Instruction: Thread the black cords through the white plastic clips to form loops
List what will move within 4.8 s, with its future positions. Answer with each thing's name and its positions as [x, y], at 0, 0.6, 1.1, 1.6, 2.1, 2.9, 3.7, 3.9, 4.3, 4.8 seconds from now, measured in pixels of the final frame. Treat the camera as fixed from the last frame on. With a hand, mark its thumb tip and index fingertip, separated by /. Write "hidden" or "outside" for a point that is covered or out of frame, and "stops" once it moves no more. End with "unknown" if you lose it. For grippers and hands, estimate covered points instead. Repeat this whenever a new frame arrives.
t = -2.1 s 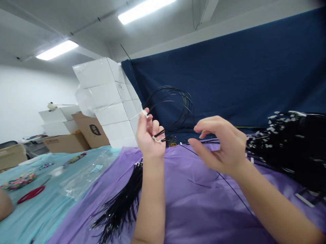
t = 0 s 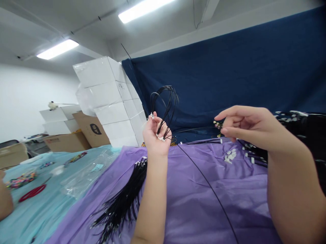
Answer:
black cord bundle with white clips: [167, 95] [172, 93] [173, 94] [182, 95] [184, 98] [199, 105] [201, 107] [201, 107] [203, 108] [207, 111]
single black cord: hidden [256, 127] [285, 122] [296, 112] [289, 116] [217, 129] [203, 116] [203, 115] [203, 118] [202, 121]
single black cord: [211, 188] [225, 186] [223, 186] [219, 184] [221, 187] [201, 173] [201, 173] [203, 175] [201, 173] [202, 180]
left hand: [152, 115]/[155, 114] [149, 114]/[152, 114] [148, 113]/[151, 114] [154, 111]/[158, 113] [156, 109]/[160, 111] [175, 112]/[177, 112] [181, 113]/[184, 115] [181, 113]/[185, 115] [183, 113]/[186, 115] [184, 115]/[187, 117]
right hand: [222, 132]/[217, 122] [275, 123]/[266, 135] outside/[297, 136] outside/[291, 112] outside [219, 135]/[222, 120] [207, 128]/[207, 112] [208, 127]/[209, 112] [209, 126]/[207, 114] [213, 127]/[203, 128]

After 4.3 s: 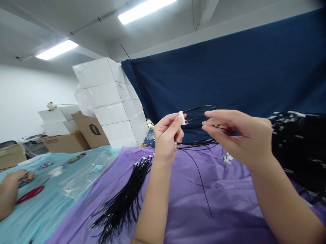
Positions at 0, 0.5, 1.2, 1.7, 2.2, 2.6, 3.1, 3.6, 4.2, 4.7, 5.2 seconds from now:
black cord bundle with white clips: [201, 109] [205, 112] [207, 114] [209, 118] [209, 120] [194, 113] [189, 113] [189, 115] [183, 123] [186, 122] [192, 123]
single black cord: [201, 119] [200, 122] [199, 123] [198, 127] [197, 130] [190, 121] hidden hidden hidden hidden hidden
single black cord: [200, 174] [200, 180] [201, 181] [204, 185] [209, 187] [198, 173] [201, 178] [194, 179] [204, 174] [222, 125] [235, 108]
left hand: [181, 115]/[184, 116] [182, 116]/[186, 118] [186, 117]/[188, 118] [193, 119]/[194, 123] [193, 119]/[194, 122] [179, 115]/[180, 117] [166, 113]/[166, 114] [166, 113]/[168, 116] [164, 117]/[171, 121] [172, 118]/[174, 121] [181, 119]/[181, 122]
right hand: [207, 127]/[205, 115] [211, 128]/[201, 129] [208, 126]/[205, 125] [204, 132]/[198, 134] [201, 134]/[197, 138] [199, 127]/[193, 129] [187, 148]/[178, 149] [187, 152]/[177, 157] [186, 151]/[183, 151] [213, 128]/[212, 121] [231, 100]/[227, 101]

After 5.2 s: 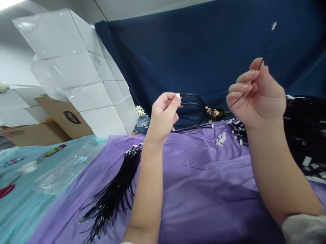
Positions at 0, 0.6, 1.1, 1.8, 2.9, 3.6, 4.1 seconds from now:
black cord bundle with white clips: [196, 100] [208, 91] [214, 89] [221, 80] [236, 82] [234, 82] [233, 82]
single black cord: [255, 78] [214, 103] [209, 104] [215, 101] [222, 94] [222, 94] [218, 96]
left hand: [181, 95]/[181, 101] [190, 95]/[189, 99] [195, 94]/[194, 97] [195, 90]/[193, 90] [211, 93]/[211, 90] [210, 91]/[209, 89] [211, 93]/[208, 91]
right hand: [252, 67]/[245, 68] [212, 103]/[214, 108] [210, 106]/[211, 111] [218, 101]/[218, 111] [223, 94]/[225, 107] [225, 95]/[227, 109] [221, 96]/[224, 111]

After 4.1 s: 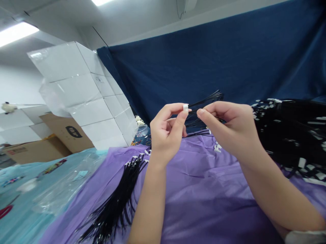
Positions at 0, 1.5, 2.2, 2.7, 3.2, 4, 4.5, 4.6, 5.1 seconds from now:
black cord bundle with white clips: [205, 102] [192, 108] [199, 106] [202, 101] [202, 101] [186, 116] [187, 121] [188, 119] [187, 112]
left hand: [189, 112]/[188, 109] [177, 109]/[176, 111] [175, 109]/[175, 111] [180, 111]/[179, 113] [172, 109]/[172, 111] [162, 110]/[163, 112] [170, 111]/[171, 114] [171, 111]/[171, 114] [168, 109]/[168, 111]
right hand: [200, 112]/[204, 124] [194, 123]/[202, 117] [194, 117]/[197, 116] [202, 102]/[202, 107] [217, 108]/[219, 110] [207, 120]/[218, 128] [203, 123]/[204, 128] [204, 121]/[205, 126] [204, 112]/[207, 119]

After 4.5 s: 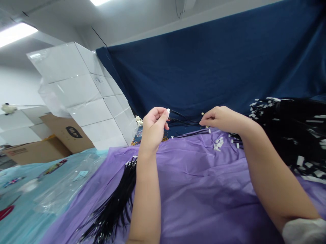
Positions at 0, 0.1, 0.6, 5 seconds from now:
black cord bundle with white clips: [186, 120] [186, 119] [185, 111] [155, 141]
right hand: [201, 123]/[203, 128] [202, 120]/[203, 125] [203, 111]/[205, 118] unknown

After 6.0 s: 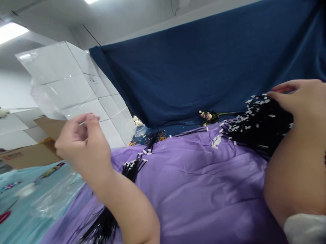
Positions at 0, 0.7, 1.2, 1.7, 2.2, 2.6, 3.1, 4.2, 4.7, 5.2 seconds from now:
black cord bundle with white clip: [129, 175] [189, 147] [190, 161] [182, 137] [184, 133] [180, 133] [178, 135] [181, 150] [183, 150] [194, 152]
left hand: [95, 118]/[93, 114] [175, 109]/[181, 110] [187, 117]/[195, 117] [181, 120]/[184, 110] [178, 120]/[180, 102] [180, 120]/[183, 111] [180, 121]/[185, 114] [181, 124]/[185, 126] [180, 121]/[183, 122] [175, 116]/[180, 114]
right hand: [267, 91]/[270, 93] [213, 125]/[203, 115] [185, 138]/[186, 132] [188, 130]/[187, 129] [191, 126]/[190, 123] [192, 127]/[190, 123] [193, 127]/[190, 123] [202, 140]/[204, 139] unknown

